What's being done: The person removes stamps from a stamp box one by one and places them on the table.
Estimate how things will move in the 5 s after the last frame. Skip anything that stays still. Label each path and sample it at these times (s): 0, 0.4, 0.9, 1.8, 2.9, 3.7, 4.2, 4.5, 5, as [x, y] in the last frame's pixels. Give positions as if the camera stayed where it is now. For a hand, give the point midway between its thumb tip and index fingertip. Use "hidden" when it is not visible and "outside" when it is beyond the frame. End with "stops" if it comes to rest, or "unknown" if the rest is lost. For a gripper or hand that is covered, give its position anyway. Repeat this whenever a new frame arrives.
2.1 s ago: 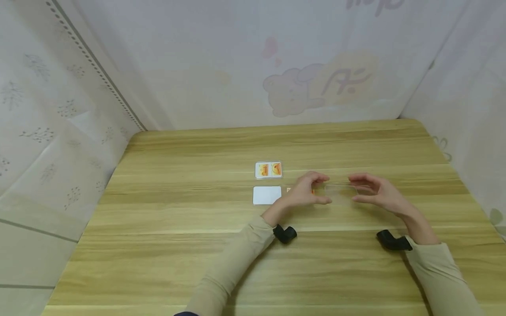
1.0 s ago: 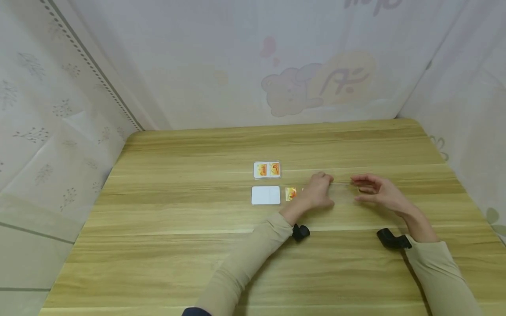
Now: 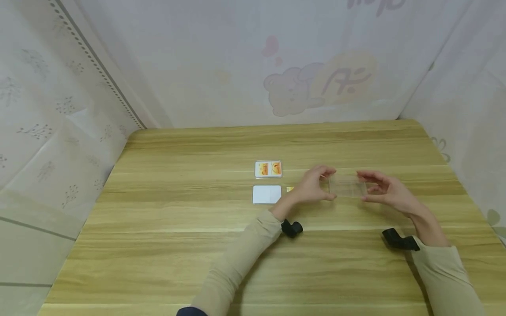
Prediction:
clear plastic box lid: [348, 186] [340, 181] [323, 181] [297, 182] [266, 189] [266, 192] stops
left hand: [331, 184] [322, 181] [305, 181] [278, 182] [249, 192] [249, 195] stops
right hand: [357, 185] [349, 181] [333, 181] [303, 182] [271, 191] [269, 195] stops

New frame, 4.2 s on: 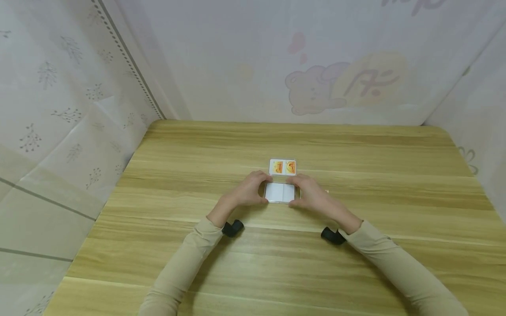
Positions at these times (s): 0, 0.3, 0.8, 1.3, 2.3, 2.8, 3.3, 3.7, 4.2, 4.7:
clear plastic box lid: [283, 167] [283, 167] [283, 167] [283, 167] [283, 167] [282, 166] [284, 166] [285, 166] [293, 166] [305, 167]
left hand: [263, 193] [264, 193] [265, 192] [264, 170] [268, 165] stops
right hand: [282, 195] [282, 195] [282, 196] [286, 175] [282, 165] [282, 167] [282, 166] [287, 163] [299, 165] [310, 165]

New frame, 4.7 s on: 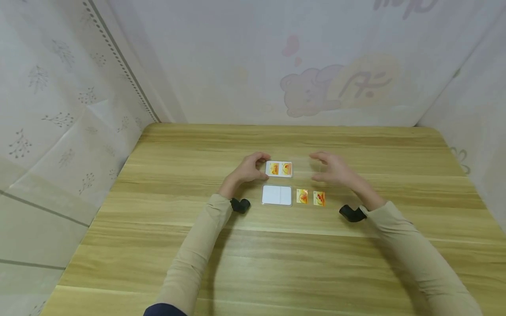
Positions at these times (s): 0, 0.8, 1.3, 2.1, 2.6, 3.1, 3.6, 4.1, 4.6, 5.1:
clear plastic box lid: [301, 169] [318, 172] [333, 171] [351, 174] stops
right hand: [306, 167] [324, 172] [338, 171] [354, 175] [356, 176] [350, 175] [325, 170] [304, 168] [301, 168] [294, 167]

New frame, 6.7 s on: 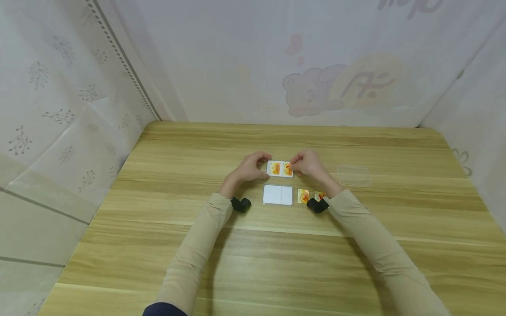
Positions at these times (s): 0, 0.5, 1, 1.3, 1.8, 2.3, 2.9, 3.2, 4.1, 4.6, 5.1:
yellow and red stamp: [288, 169] [288, 169] [288, 169] [289, 166] [296, 165] [307, 166] [318, 167] [323, 167] [323, 172] stops
right hand: [285, 167] [285, 167] [285, 165] [286, 163] [291, 160] [302, 160] [313, 161] [318, 162] [319, 167] [319, 164] [308, 162]

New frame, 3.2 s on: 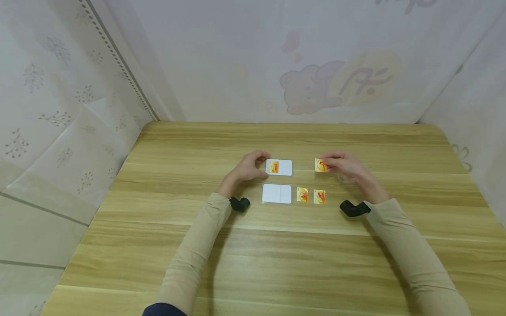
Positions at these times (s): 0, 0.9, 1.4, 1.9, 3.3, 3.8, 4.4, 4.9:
right hand: [316, 160] [317, 165] [318, 162] [306, 160] [279, 160] [274, 161] [271, 162] [270, 164]

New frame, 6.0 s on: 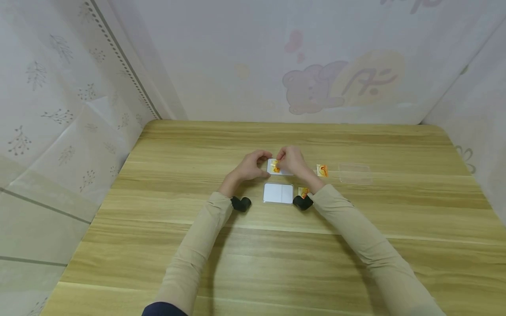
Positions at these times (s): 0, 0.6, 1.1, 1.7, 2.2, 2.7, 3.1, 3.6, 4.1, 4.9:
yellow and red stamp: [276, 166] [274, 166] [278, 166] [284, 167] [292, 167] [301, 167] [306, 168] stops
right hand: [272, 164] [271, 162] [274, 161] [279, 161] [289, 161] [299, 162] [302, 163] stops

